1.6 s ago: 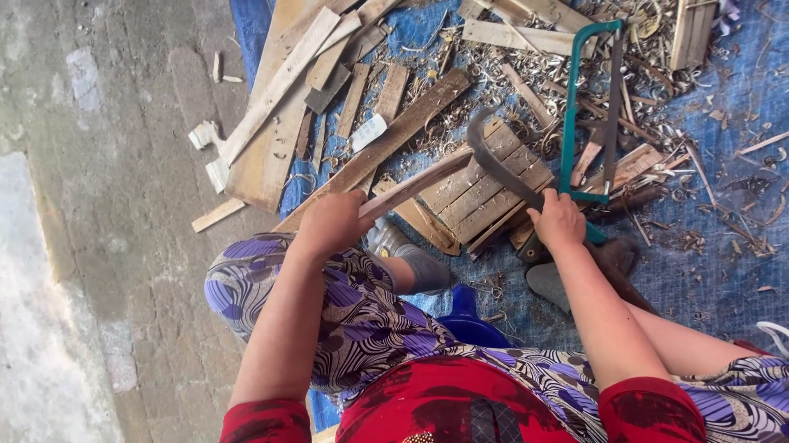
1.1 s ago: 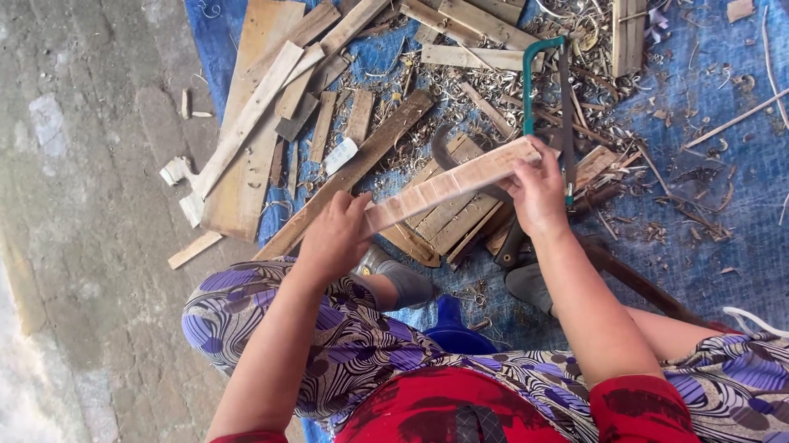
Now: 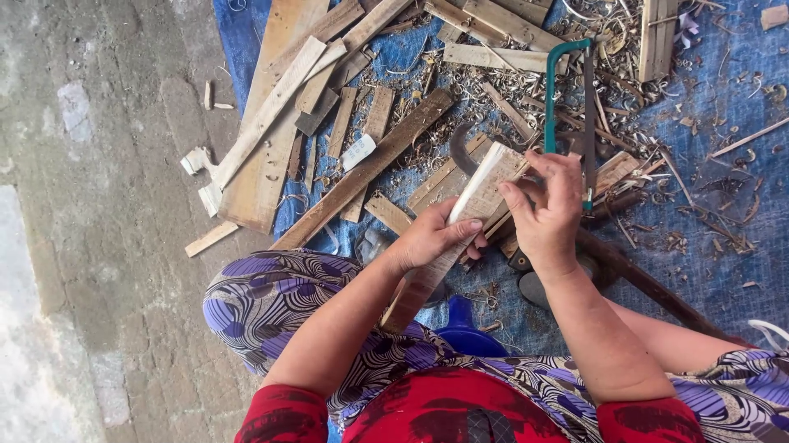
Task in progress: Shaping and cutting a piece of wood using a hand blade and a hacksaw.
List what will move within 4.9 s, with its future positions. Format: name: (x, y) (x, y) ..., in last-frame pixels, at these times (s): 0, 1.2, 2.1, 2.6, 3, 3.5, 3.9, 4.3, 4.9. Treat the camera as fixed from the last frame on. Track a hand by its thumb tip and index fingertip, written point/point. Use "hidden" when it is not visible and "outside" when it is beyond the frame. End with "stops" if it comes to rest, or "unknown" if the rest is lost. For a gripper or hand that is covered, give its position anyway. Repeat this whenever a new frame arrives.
pale wooden slat: (454, 236) (454, 227) (450, 230) (447, 224) (442, 220) (416, 188) (447, 221) (436, 200) (438, 207)
left hand: (481, 227)/(482, 223) (471, 227)/(470, 194) (451, 240)/(459, 205) (448, 235)/(451, 204) (449, 227)/(451, 202) (420, 198)/(419, 175) (450, 230)/(452, 206) (443, 212)/(448, 173) (434, 220)/(438, 186)
right hand: (503, 182)/(528, 155) (459, 223)/(465, 199) (464, 230)/(464, 214) (472, 226)/(469, 215) (458, 213)/(455, 230) (512, 160)/(516, 149) (457, 209)/(469, 218) (448, 204)/(460, 208) (465, 193)/(462, 217)

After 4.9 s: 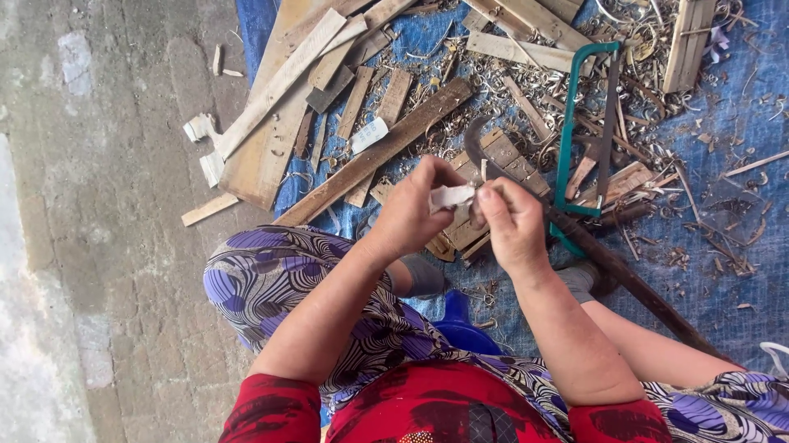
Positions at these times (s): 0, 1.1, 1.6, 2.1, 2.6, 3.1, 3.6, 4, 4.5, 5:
pale wooden slat: (455, 201) (440, 205) (446, 213) (449, 205) (468, 202) (481, 207) (439, 148) (455, 151) (420, 199) (388, 247)
long-handled curved blade: (576, 234) (576, 234) (576, 234) (576, 234) (576, 234) (576, 234) (576, 234) (574, 229) (573, 219) (526, 234)
left hand: (449, 214)/(458, 179) (452, 224)/(445, 190) (457, 229)/(452, 195) (464, 225)/(457, 183) (482, 168)/(487, 170) (499, 168)/(510, 168) (420, 138)/(429, 93) (475, 166)/(470, 148) (449, 210)/(422, 187) (421, 257)/(389, 223)
right hand: (486, 189)/(479, 214) (452, 200)/(464, 229) (464, 210)/(480, 236) (456, 213)/(458, 237) (465, 194)/(455, 221) (475, 205)/(468, 233) (503, 197)/(508, 183) (551, 221)/(562, 197) (534, 188)/(540, 181) (485, 210)/(485, 193)

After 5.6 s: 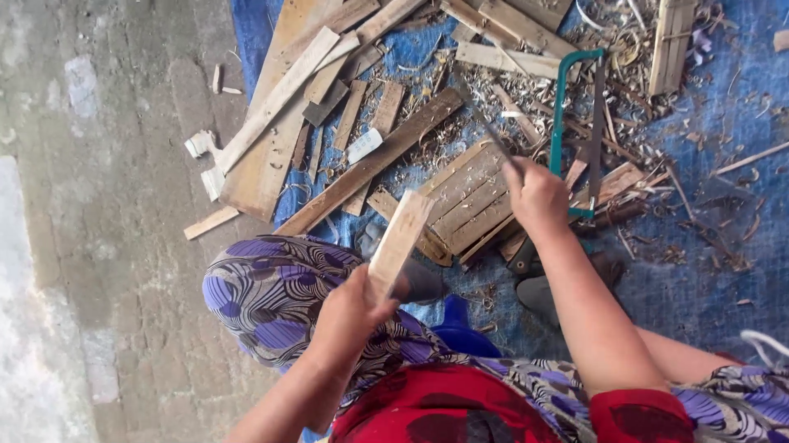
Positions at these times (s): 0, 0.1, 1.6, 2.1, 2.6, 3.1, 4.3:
pale wooden slat: (374, 289) (377, 284) (386, 331) (380, 349) (361, 317) (363, 327) (362, 337)
long-handled curved blade: (542, 209) (536, 217) (472, 247) (478, 227) (460, 243) (462, 243) (455, 244)
left hand: (400, 302)/(379, 270) (403, 297)/(378, 262) (434, 284)/(433, 291) (436, 294)/(429, 260) (423, 249)/(431, 267) (428, 273)/(435, 266) (421, 265)/(415, 241)
right hand: (504, 165)/(508, 167) (484, 185)/(487, 181) (423, 259)/(445, 226) (429, 230)/(452, 219) (417, 264)/(424, 199) (418, 262)/(432, 221) (423, 258)/(414, 209)

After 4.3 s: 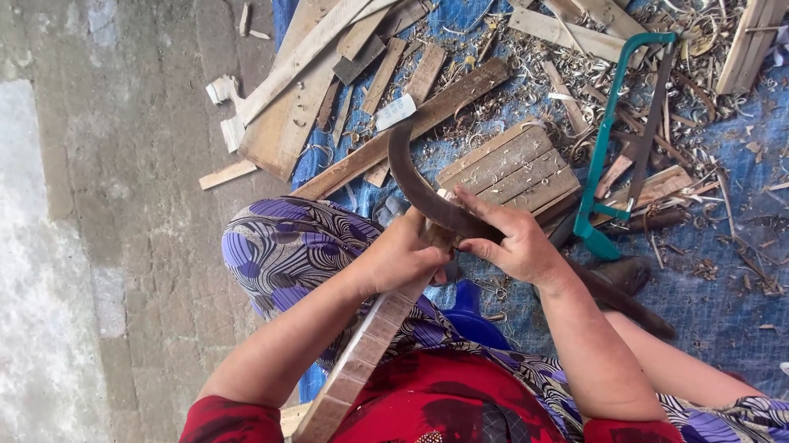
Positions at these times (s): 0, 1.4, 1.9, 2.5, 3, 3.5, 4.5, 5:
pale wooden slat: (382, 320) (400, 321) (380, 312) (407, 315) (400, 280) (439, 210) (430, 213) (433, 208)
long-handled curved blade: (518, 244) (537, 234) (521, 250) (520, 241) (540, 227) (579, 236) (572, 246) (568, 251)
left hand: (453, 254)/(449, 227) (455, 249)/(465, 219) (466, 240)/(471, 244) (473, 255)/(477, 246) (434, 247)/(431, 237) (458, 206)/(450, 196) (446, 206)/(441, 204) (444, 204)/(444, 207)
right hand: (456, 246)/(453, 192) (482, 232)/(478, 191) (471, 256)/(472, 190) (453, 241)/(468, 192) (474, 211)/(508, 160) (543, 219)/(559, 207) (536, 232)/(554, 223) (531, 239)/(548, 228)

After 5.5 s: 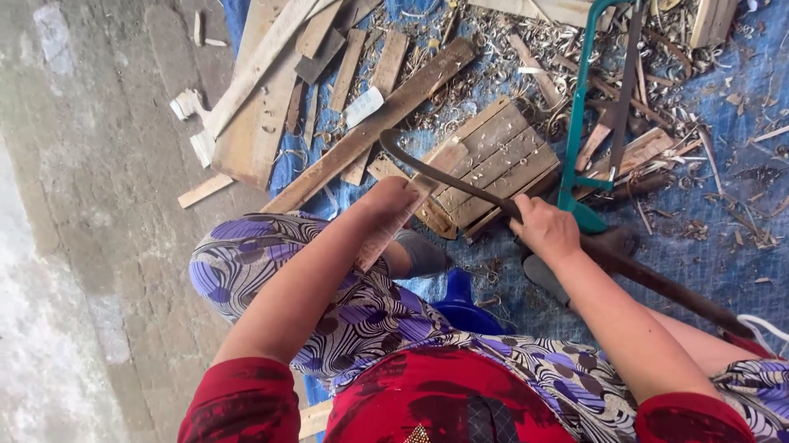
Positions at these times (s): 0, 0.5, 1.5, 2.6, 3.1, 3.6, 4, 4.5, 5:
pale wooden slat: (409, 206) (409, 207) (409, 197) (406, 190) (404, 189) (402, 192) (408, 192) (409, 196) (405, 181)
left hand: (418, 201)/(416, 209) (414, 198)/(412, 202) (412, 207)/(402, 206) (404, 200)/(401, 208) (406, 204)/(405, 212) (406, 209)/(392, 210) (408, 208)/(397, 208) (406, 212)/(399, 215) (397, 200)/(395, 208)

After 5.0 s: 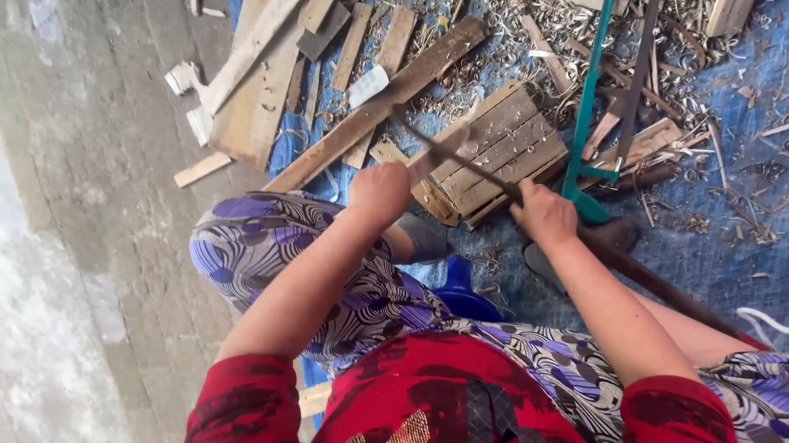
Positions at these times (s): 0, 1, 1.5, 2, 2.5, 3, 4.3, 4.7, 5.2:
pale wooden slat: (409, 170) (407, 180) (395, 165) (390, 163) (391, 163) (397, 165) (368, 181) (387, 191) (391, 191)
long-handled curved blade: (549, 215) (562, 219) (557, 223) (547, 232) (544, 232) (555, 224) (552, 223) (537, 246) (548, 240)
left hand: (401, 189)/(398, 197) (397, 190)/(399, 192) (385, 178)/(385, 181) (375, 173)/(377, 178) (375, 174)/(377, 179) (373, 177)/(376, 181) (349, 198)/(352, 186) (381, 209)/(368, 202) (384, 210)/(376, 195)
right hand: (515, 217)/(529, 202) (525, 214)/(540, 203) (522, 218)/(537, 207) (514, 226)/(528, 214) (507, 227)/(519, 209) (519, 222)/(532, 205) (522, 212)/(535, 202) (500, 241)/(509, 222) (511, 238)/(521, 220)

